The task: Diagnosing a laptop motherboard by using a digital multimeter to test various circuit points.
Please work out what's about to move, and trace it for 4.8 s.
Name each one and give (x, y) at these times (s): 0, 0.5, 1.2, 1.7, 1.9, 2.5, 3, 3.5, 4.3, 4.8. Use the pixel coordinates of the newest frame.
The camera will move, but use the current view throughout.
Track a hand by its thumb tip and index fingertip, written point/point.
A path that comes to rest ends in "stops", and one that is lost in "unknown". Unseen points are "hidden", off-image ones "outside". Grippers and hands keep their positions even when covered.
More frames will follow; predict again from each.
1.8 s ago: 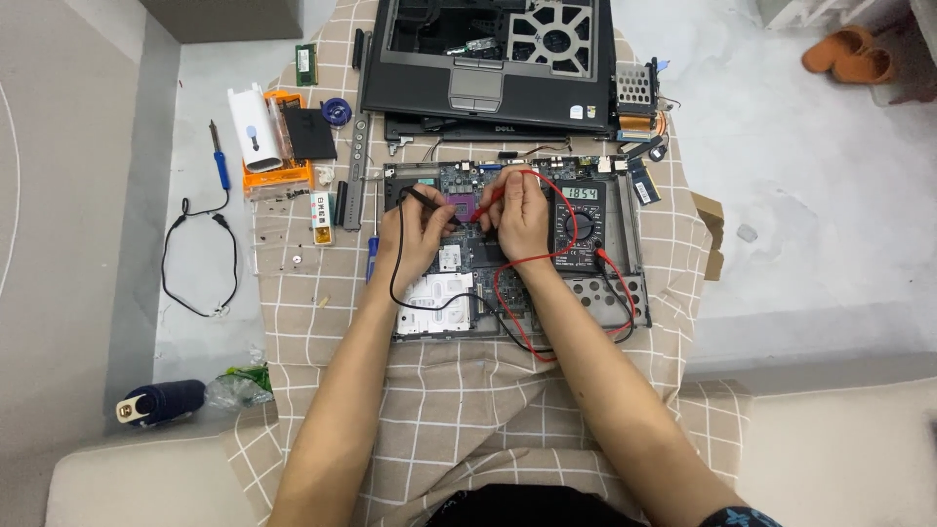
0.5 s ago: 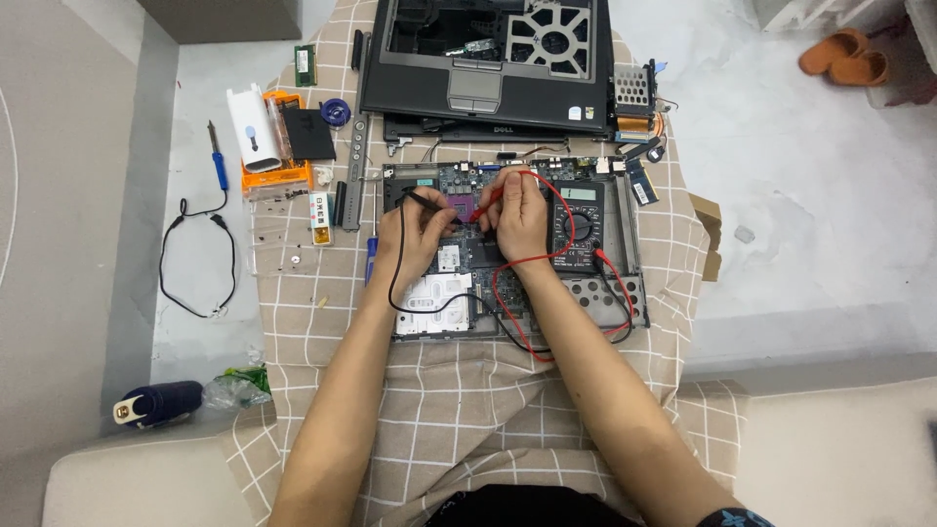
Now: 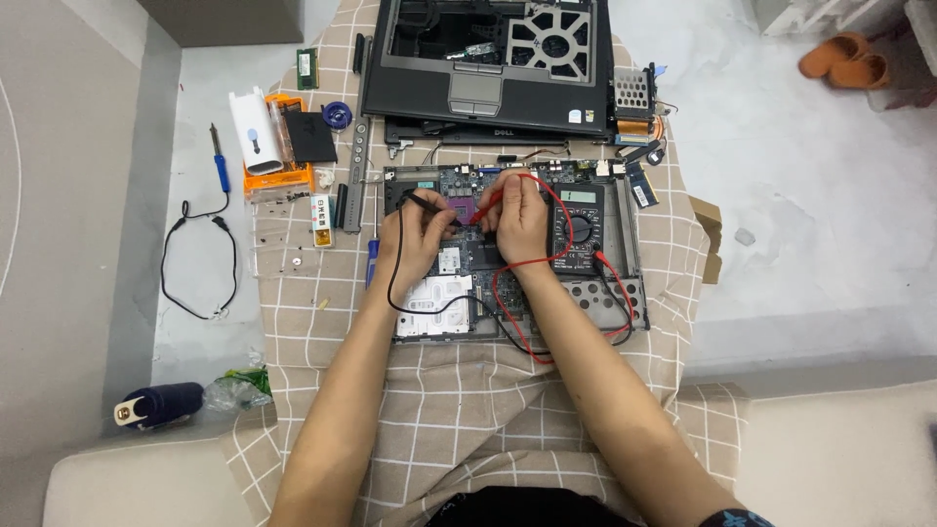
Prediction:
right hand: (517, 175)/(494, 188) (494, 186)/(477, 201) (493, 187)/(478, 199) (496, 186)/(480, 199) (495, 186)/(479, 200) (495, 186)/(479, 199) (494, 186)/(480, 199) (491, 186)/(476, 200) (520, 197)/(500, 205) (518, 197)/(499, 206)

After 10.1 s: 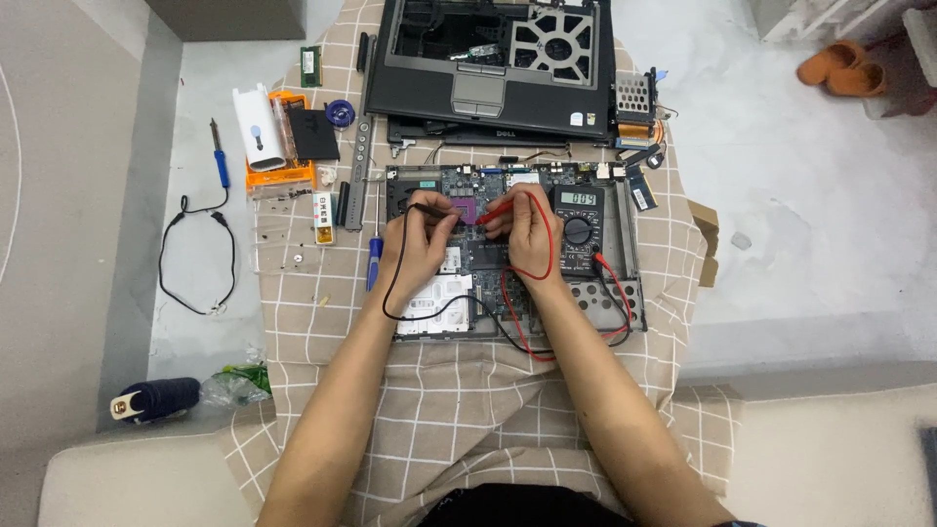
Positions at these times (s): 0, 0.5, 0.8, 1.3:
black multimeter probe: (436, 214) (438, 213) (433, 220) (470, 250)
red multimeter probe: (499, 209) (499, 209) (503, 219) (490, 248)
left hand: (451, 215)/(447, 207) (453, 216)/(448, 208) (451, 212)/(452, 210) (461, 221)/(471, 222)
right hand: (525, 190)/(505, 201) (525, 190)/(506, 201) (537, 187)/(517, 198) (500, 203)/(490, 225)

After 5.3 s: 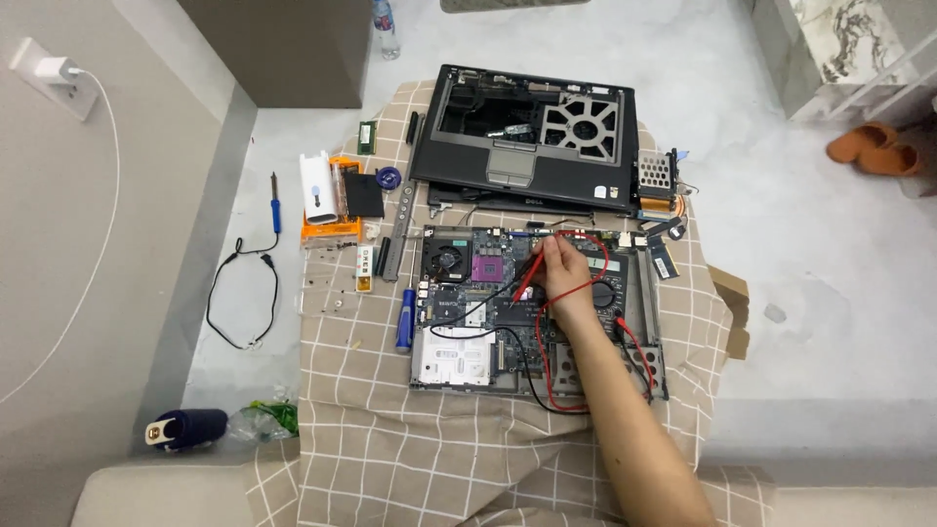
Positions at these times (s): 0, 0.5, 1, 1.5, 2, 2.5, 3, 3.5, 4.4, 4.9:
black multimeter probe: (518, 275) (522, 275) (527, 275) (504, 308) (455, 253) (481, 249) stops
red multimeter probe: (531, 269) (533, 271) (537, 270) (517, 301) (527, 255) (515, 260) (512, 256) (516, 262) (525, 258) (526, 259)
right hand: (553, 240)/(536, 254) (553, 240)/(536, 254) (555, 234)/(540, 250) (527, 251)/(514, 270) (553, 233)/(535, 242) (542, 241)/(523, 250) (530, 240)/(510, 249) (537, 243)/(514, 257) (548, 239)/(527, 251) (549, 237)/(527, 251)

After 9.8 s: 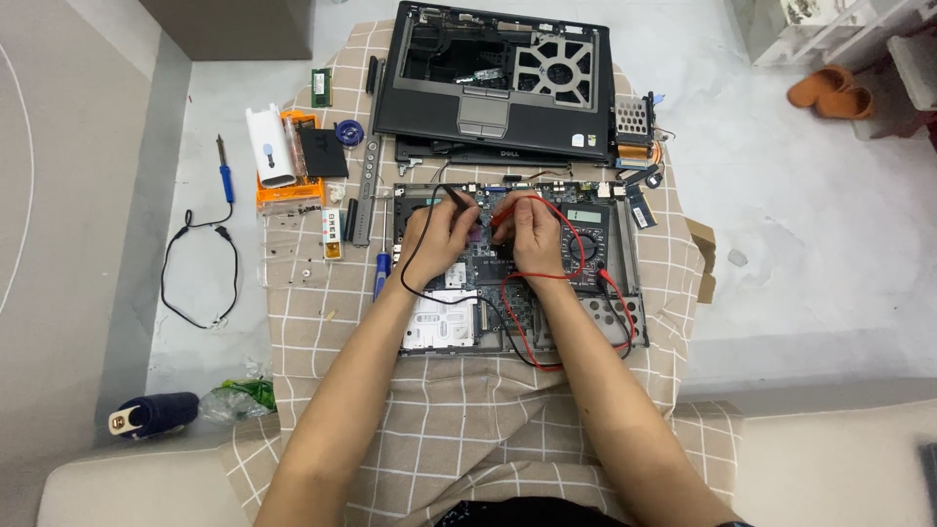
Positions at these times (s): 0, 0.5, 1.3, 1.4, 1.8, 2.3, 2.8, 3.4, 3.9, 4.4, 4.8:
right hand: (528, 196)/(503, 209) (532, 198)/(504, 210) (534, 197)/(507, 209) (536, 198)/(507, 208) (539, 199)/(512, 207) (532, 197)/(506, 207) (534, 198)/(506, 207) (541, 196)/(518, 197) stops

